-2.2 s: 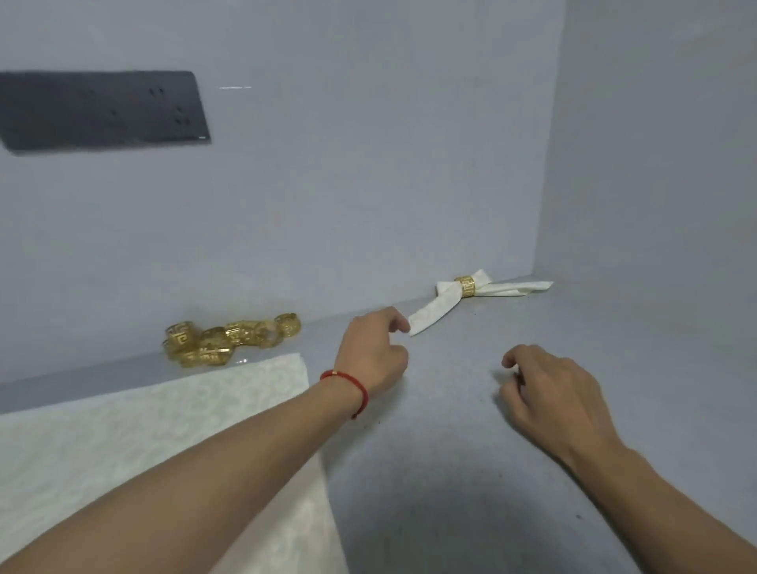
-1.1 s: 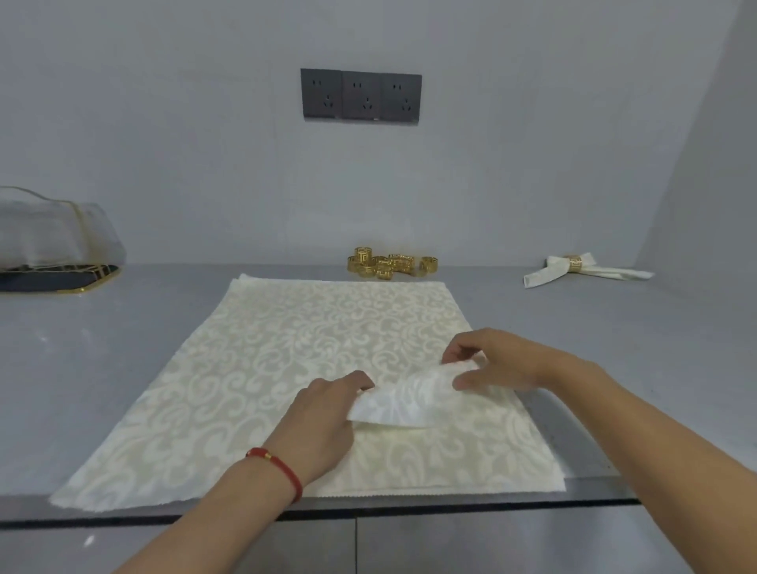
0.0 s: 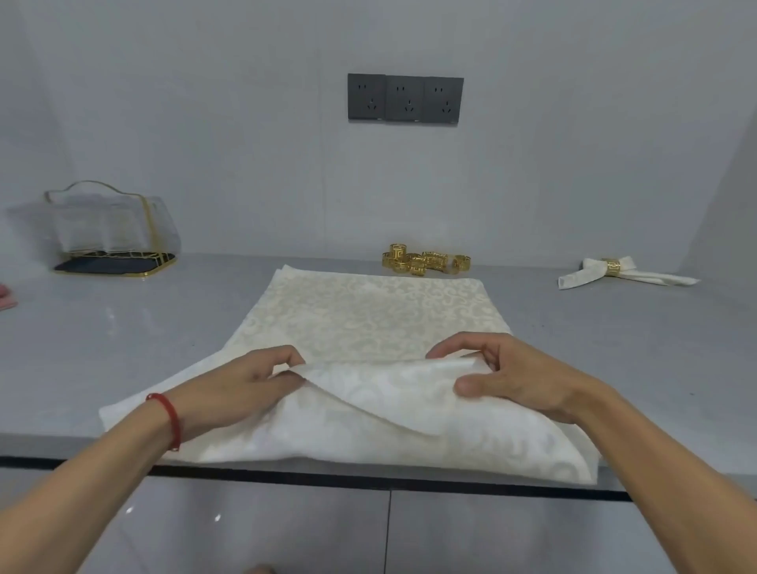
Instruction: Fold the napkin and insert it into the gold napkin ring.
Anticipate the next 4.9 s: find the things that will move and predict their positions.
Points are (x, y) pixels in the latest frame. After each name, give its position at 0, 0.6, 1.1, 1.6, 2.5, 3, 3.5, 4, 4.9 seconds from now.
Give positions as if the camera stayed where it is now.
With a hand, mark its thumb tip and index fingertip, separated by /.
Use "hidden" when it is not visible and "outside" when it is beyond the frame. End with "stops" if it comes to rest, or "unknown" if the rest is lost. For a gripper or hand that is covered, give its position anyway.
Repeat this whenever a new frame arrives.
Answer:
cream patterned cloth napkin: (378, 408) (368, 383) (372, 398) (377, 407) (380, 405) (381, 414) (378, 412) stops
left hand: (306, 377)/(304, 390) (317, 305)/(307, 313) (363, 312)/(360, 300) (365, 304)/(362, 301) (367, 306)/(366, 298) (366, 307)/(367, 295) (353, 286)/(359, 285) (356, 287)/(361, 286) (358, 293)/(363, 294)
right hand: (451, 386)/(436, 368) (399, 292)/(405, 293) (374, 310)/(374, 314) (371, 303)/(374, 316) (376, 295)/(376, 300) (377, 285)/(372, 288) (390, 304)/(382, 307) (378, 290)/(376, 286) (381, 295)/(372, 296)

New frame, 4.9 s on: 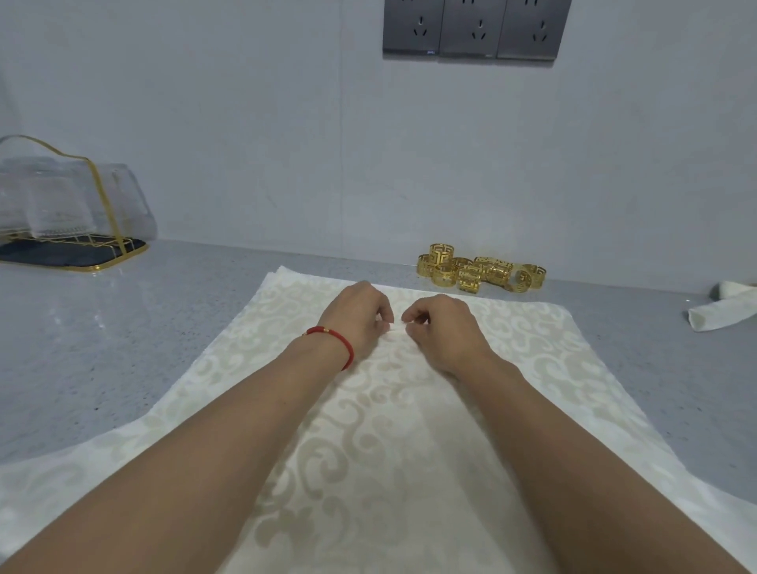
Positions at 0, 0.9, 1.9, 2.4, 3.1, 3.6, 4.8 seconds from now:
cream patterned cloth napkin: (396, 456) (393, 457) (397, 458) (395, 462) (393, 467) (399, 451) (407, 444)
left hand: (382, 320)/(389, 321) (372, 332)/(375, 333) (365, 335)/(369, 340) (349, 344)/(370, 355) (333, 365)/(360, 371) (342, 355)/(352, 359) (348, 378)/(364, 385)
right hand: (416, 325)/(403, 327) (422, 338)/(421, 337) (434, 341)/(430, 344) (449, 353)/(439, 366) (449, 370)/(444, 373) (454, 366)/(447, 367) (462, 383)/(462, 386)

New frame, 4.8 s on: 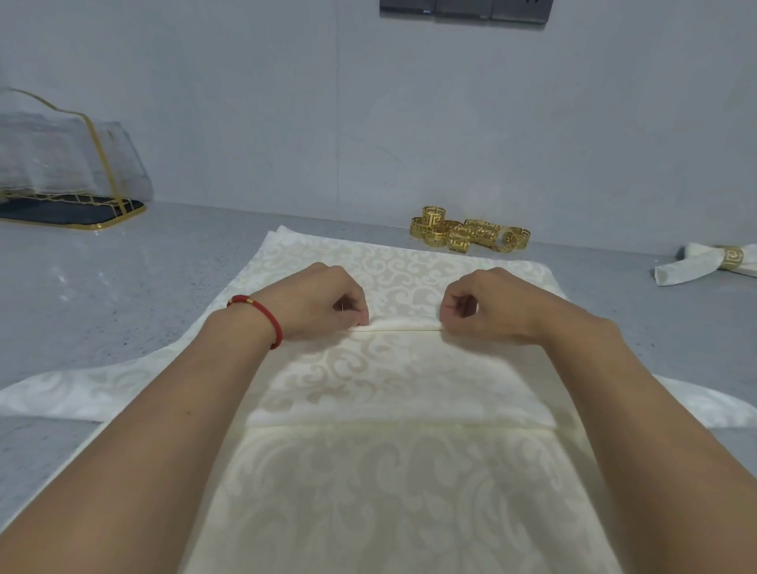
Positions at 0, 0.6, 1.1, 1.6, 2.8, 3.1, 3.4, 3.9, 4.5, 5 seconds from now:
cream patterned cloth napkin: (402, 373) (404, 360) (402, 359) (405, 362) (406, 343) (412, 351) (408, 352) (413, 366) (378, 368) (382, 366)
left hand: (350, 317)/(364, 324) (342, 317)/(362, 319) (353, 316)/(356, 313) (355, 322)/(359, 329) (353, 325)/(359, 325) (348, 339)/(366, 341) (352, 335)/(369, 324) (381, 385)/(378, 352) (355, 343)/(356, 352) (367, 362)/(349, 356)
right hand: (451, 323)/(450, 324) (458, 328)/(446, 321) (439, 327)/(445, 321) (447, 335)/(448, 335) (455, 331)/(459, 329) (462, 348)/(461, 346) (461, 345)/(450, 337) (469, 372)/(457, 369) (390, 348)/(395, 306) (385, 356)/(395, 303)

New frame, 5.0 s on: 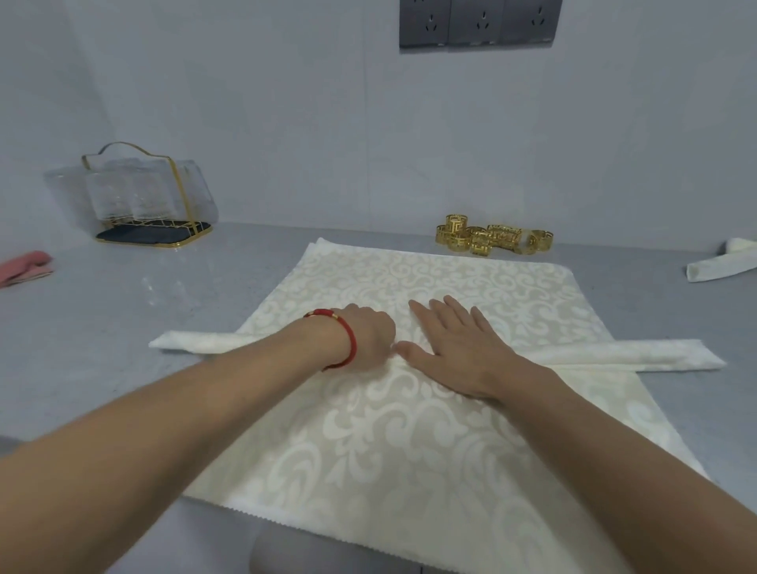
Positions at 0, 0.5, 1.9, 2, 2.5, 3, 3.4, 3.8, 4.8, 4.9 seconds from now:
cream patterned cloth napkin: (400, 353) (399, 352) (453, 356) (450, 356) (439, 364) (439, 357) (430, 343) (440, 345) (455, 348) (456, 345)
left hand: (386, 348)/(372, 344) (387, 333)/(391, 350) (410, 353)/(390, 338) (412, 352)/(392, 340) (409, 352)/(402, 348) (438, 347)/(409, 345) (433, 338)/(410, 330) (438, 345)/(425, 330) (436, 352)/(434, 329) (436, 352)/(435, 327)
right hand: (401, 343)/(413, 300) (401, 342)/(414, 302) (500, 323)/(479, 343) (509, 340)/(481, 348) (450, 353)/(472, 348) (443, 346)/(470, 337) (445, 352)/(432, 326) (448, 343)/(437, 333) (451, 338)/(442, 330) (456, 330)/(446, 326)

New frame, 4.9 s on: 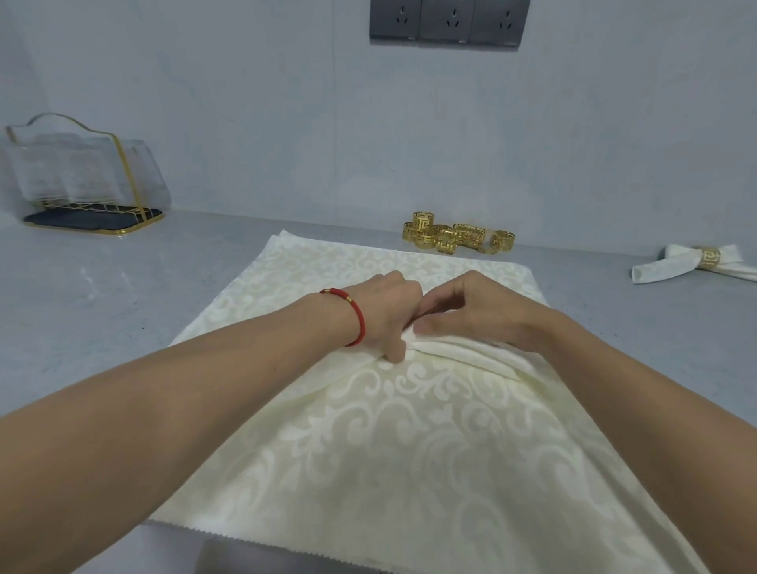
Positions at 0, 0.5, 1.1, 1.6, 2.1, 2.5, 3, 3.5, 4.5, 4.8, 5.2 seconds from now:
cream patterned cloth napkin: (420, 341) (372, 278) (370, 260) (386, 267) (407, 282) (416, 287) (423, 272) (433, 278) (424, 287) (419, 291) (425, 280)
gold napkin ring: (446, 243) (444, 241) (517, 237) (508, 281) (475, 297) (449, 293) (444, 274) (456, 284) (451, 286) (440, 291) (430, 276)
left hand: (399, 349)/(399, 323) (348, 286)/(346, 277) (341, 280)/(334, 276) (350, 280)/(343, 279) (371, 296)/(361, 289) (387, 301)/(379, 293) (396, 293)/(393, 288) (401, 294)/(404, 292) (433, 312)/(438, 235) (444, 291)/(445, 280) (427, 277)/(432, 263)
right hand: (420, 326)/(410, 322) (451, 246)/(439, 243) (517, 236)/(523, 224) (510, 285)/(514, 267) (475, 308)/(477, 282) (448, 311)/(453, 276) (442, 283)/(465, 288) (461, 279)/(456, 283) (448, 287)/(443, 286) (435, 290)/(434, 291) (454, 278)/(447, 270)

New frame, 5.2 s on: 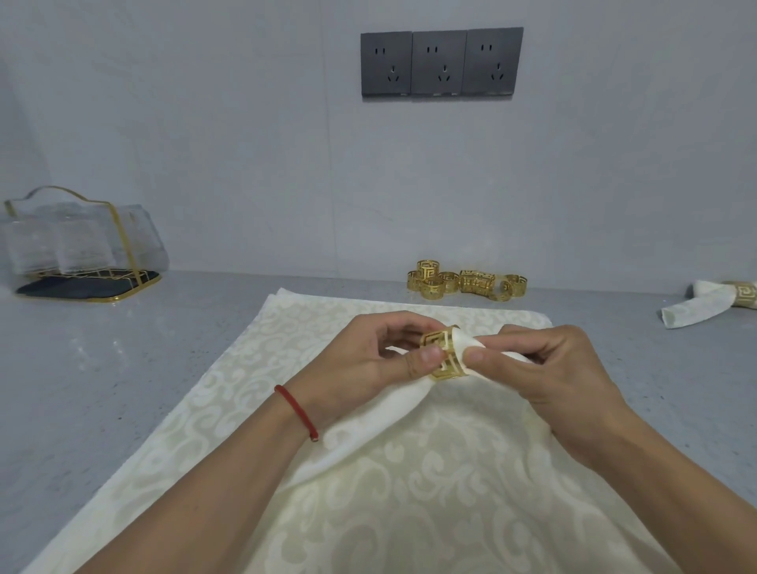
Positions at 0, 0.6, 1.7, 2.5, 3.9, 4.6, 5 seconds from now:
cream patterned cloth napkin: (438, 361) (430, 354) (461, 344) (751, 388) outside stops
gold napkin ring: (442, 354) (433, 353) (466, 338) outside outside stops
cream patterned cloth napkin: (408, 438) (408, 438) (408, 438) (408, 438) (408, 438) (408, 438) (373, 494)
left hand: (439, 353)/(443, 333) (440, 376)/(439, 328) (458, 322)/(460, 333) (727, 388)/(709, 380) (687, 283)/(700, 270) (450, 569)/(479, 549) outside
right hand: (471, 355)/(462, 345) (476, 356)/(471, 349) (563, 387)/(567, 388) outside outside outside outside

